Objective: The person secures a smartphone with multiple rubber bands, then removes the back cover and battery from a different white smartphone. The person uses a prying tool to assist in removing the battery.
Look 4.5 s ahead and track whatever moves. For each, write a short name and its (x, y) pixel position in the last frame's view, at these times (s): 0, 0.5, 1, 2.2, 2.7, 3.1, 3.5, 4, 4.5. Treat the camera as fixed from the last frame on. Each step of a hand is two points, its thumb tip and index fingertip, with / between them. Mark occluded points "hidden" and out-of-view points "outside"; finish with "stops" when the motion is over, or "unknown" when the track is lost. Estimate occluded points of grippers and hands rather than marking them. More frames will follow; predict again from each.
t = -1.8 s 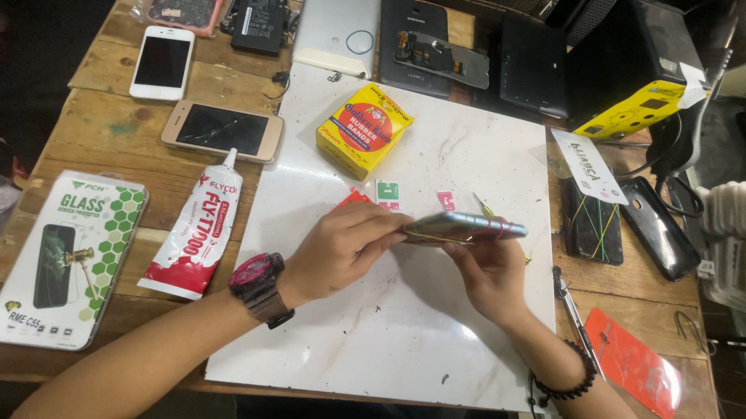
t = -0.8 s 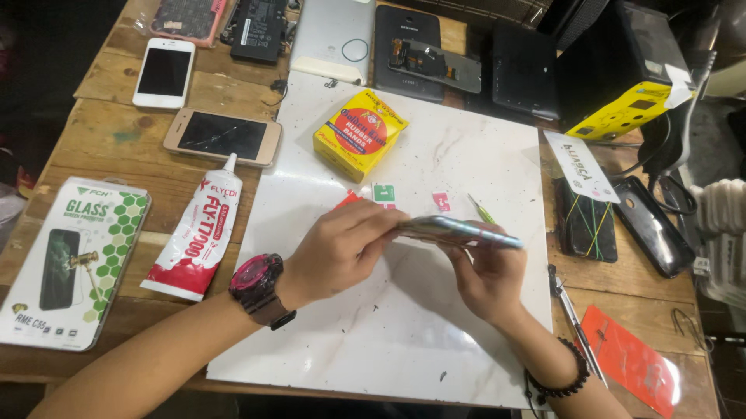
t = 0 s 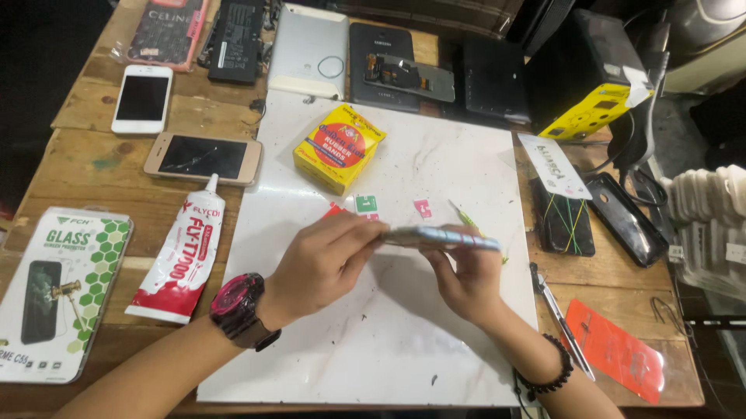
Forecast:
light blue smartphone wrapped in rubber bands: (439, 237) (437, 235) (450, 198) (419, 283) (412, 219) (445, 192) (416, 206) (403, 213) (414, 240)
left hand: (372, 246)/(381, 227) (371, 247)/(377, 230) (345, 222)/(337, 218) (388, 323)/(408, 303) (375, 286)/(387, 277) (368, 254)/(366, 232) (367, 255)/(371, 244) (371, 267)/(368, 260) (377, 289)/(367, 280)
right hand: (422, 251)/(425, 233) (428, 254)/(423, 243) (454, 220)/(447, 206) (454, 262)/(422, 286) (439, 280)/(425, 239) (440, 254)/(452, 228) (420, 260)/(428, 239) (424, 253)/(412, 224) (425, 282)/(428, 275)

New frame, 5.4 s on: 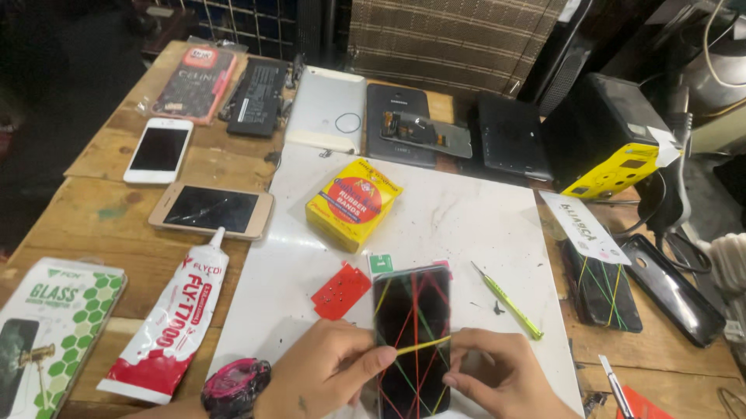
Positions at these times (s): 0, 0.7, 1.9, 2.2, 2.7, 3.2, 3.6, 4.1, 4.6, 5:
light blue smartphone wrapped in rubber bands: (413, 342) (422, 348) (426, 356) (427, 358) (422, 366) (410, 345) (408, 348) (413, 356) (417, 359) (422, 367)
thin metal prying tool: (617, 389) (617, 389) (617, 389) (617, 389) (617, 389) (617, 389) outside (547, 321) (491, 313) (485, 310)
left hand: (385, 364)/(360, 380) (382, 360)/(398, 338) (391, 374)/(405, 314) (390, 376)/(403, 321) (387, 377)/(400, 330) (386, 359)/(389, 325) (387, 366)/(384, 331) (383, 380)/(384, 348) (384, 388)/(389, 346) (385, 395)/(394, 346)
right hand: (449, 386)/(441, 354) (450, 385)/(448, 357) (469, 356)/(460, 360) (469, 360)/(459, 368) (464, 368)/(458, 374) (666, 349)/(675, 336) (605, 408)/(619, 405) (587, 325)/(570, 289) (517, 333)/(514, 324) (515, 335)/(513, 323)

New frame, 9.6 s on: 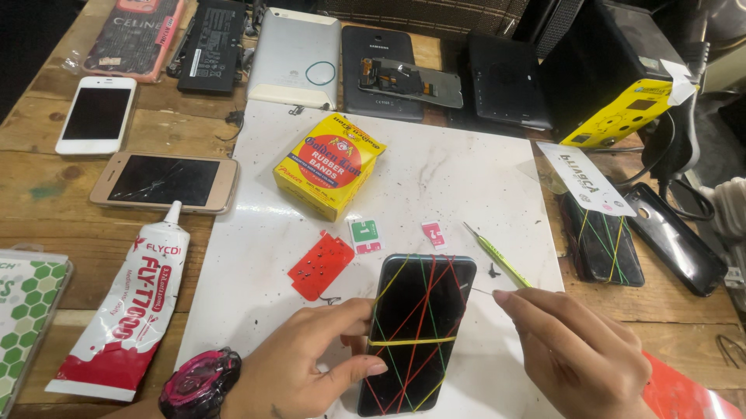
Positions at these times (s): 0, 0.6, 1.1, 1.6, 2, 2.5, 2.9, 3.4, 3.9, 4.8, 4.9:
light blue smartphone wrapped in rubber bands: (416, 334) (415, 333) (415, 333) (414, 334) (416, 335) (419, 338) (382, 284) (389, 324) (410, 364) (381, 335) (381, 334)
thin metal prying tool: (506, 299) (504, 298) (504, 297) (503, 298) (507, 298) (511, 301) (526, 305) (505, 316) (515, 311) (491, 277) (478, 297)
left hand: (378, 367)/(391, 319) (377, 367)/(388, 322) (378, 367)/(388, 322) (378, 368)/(389, 324) (376, 366)/(392, 321) (376, 368)/(391, 314) (344, 314)/(352, 277) (354, 312)/(348, 281) (385, 351)/(405, 318) (375, 339)/(379, 305) (376, 340)/(378, 308)
right hand: (521, 304)/(510, 293) (526, 308)/(510, 293) (525, 305)/(510, 290) (526, 309)/(508, 294) (524, 306)/(510, 293) (524, 306)/(515, 296) (515, 301)/(531, 276) (490, 313)/(501, 269) (477, 330)/(474, 304) (503, 291)/(496, 262) (492, 303)/(482, 287)

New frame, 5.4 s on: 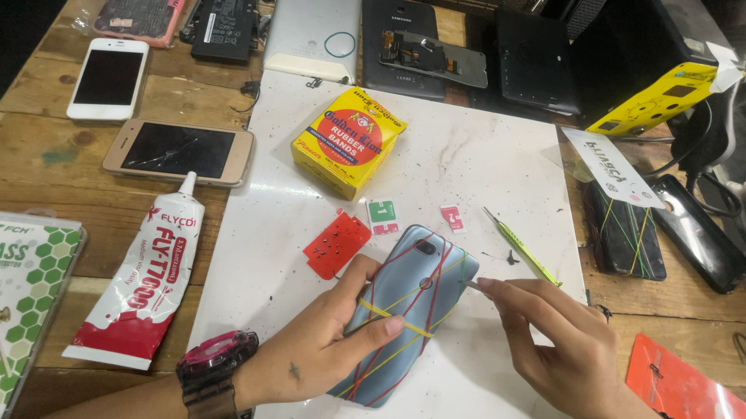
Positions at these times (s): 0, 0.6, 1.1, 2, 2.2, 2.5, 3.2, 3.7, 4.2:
light blue smartphone wrapped in rubber bands: (403, 314) (402, 313) (398, 309) (419, 322) (461, 303) (646, 239) (608, 280) (612, 287) (612, 287)
thin metal prying tool: (490, 291) (480, 299) (477, 296) (509, 300) (558, 274) outside (616, 213) (631, 223) (474, 351)
white and gold smartphone with cracked screen: (178, 151) (178, 151) (178, 151) (178, 151) (178, 151) (178, 151) (186, 152) (149, 98) (411, 347)
left hand: (398, 320)/(396, 288) (398, 318)/(394, 286) (396, 318)/(394, 283) (407, 346)/(410, 290) (400, 325)/(414, 278) (207, 183)/(208, 153) (160, 188)/(172, 109) (152, 171)/(118, 59) (396, 392)/(401, 298)
right hand: (508, 301)/(490, 282) (499, 308)/(479, 289) (496, 307)/(475, 288) (465, 316)/(468, 288) (520, 289)/(527, 285) (724, 198)/(706, 188) (599, 228)/(628, 217) (609, 218)/(627, 204) (442, 406)/(438, 312)

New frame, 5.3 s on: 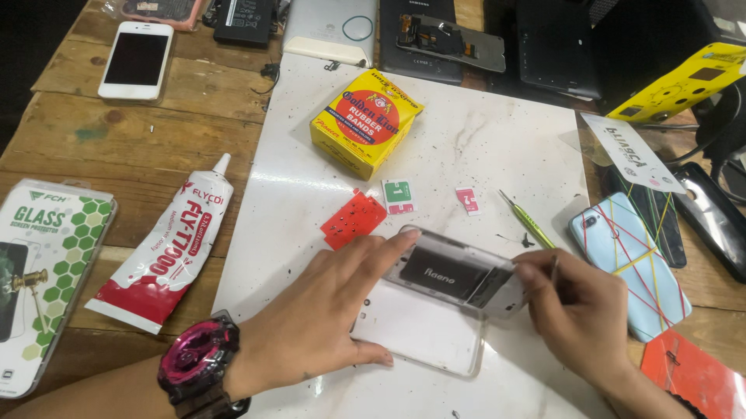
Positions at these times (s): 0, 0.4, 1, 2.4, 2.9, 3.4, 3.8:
thin metal prying tool: (554, 277) (559, 288) (519, 278) hidden hidden (489, 295) (518, 245)
white and gold smartphone with cracked screen: (455, 274) (467, 275) (443, 294) (406, 350) (405, 349) (403, 347) (399, 345)
phone back cover, white inside with gold rim: (417, 332) (348, 264) (351, 255) (347, 222) stops
left hand: (389, 368)/(407, 229) (324, 312)/(341, 203) (356, 311)/(357, 231) (398, 396)/(430, 365) (401, 397)/(432, 363) (389, 388)/(420, 332) (334, 392)/(371, 299)
right hand: (526, 265)/(520, 266) (521, 249)/(516, 272) (488, 284)/(475, 259) (451, 393)/(438, 304) (450, 393)/(429, 302) (477, 315)/(464, 277) (516, 252)/(506, 231)

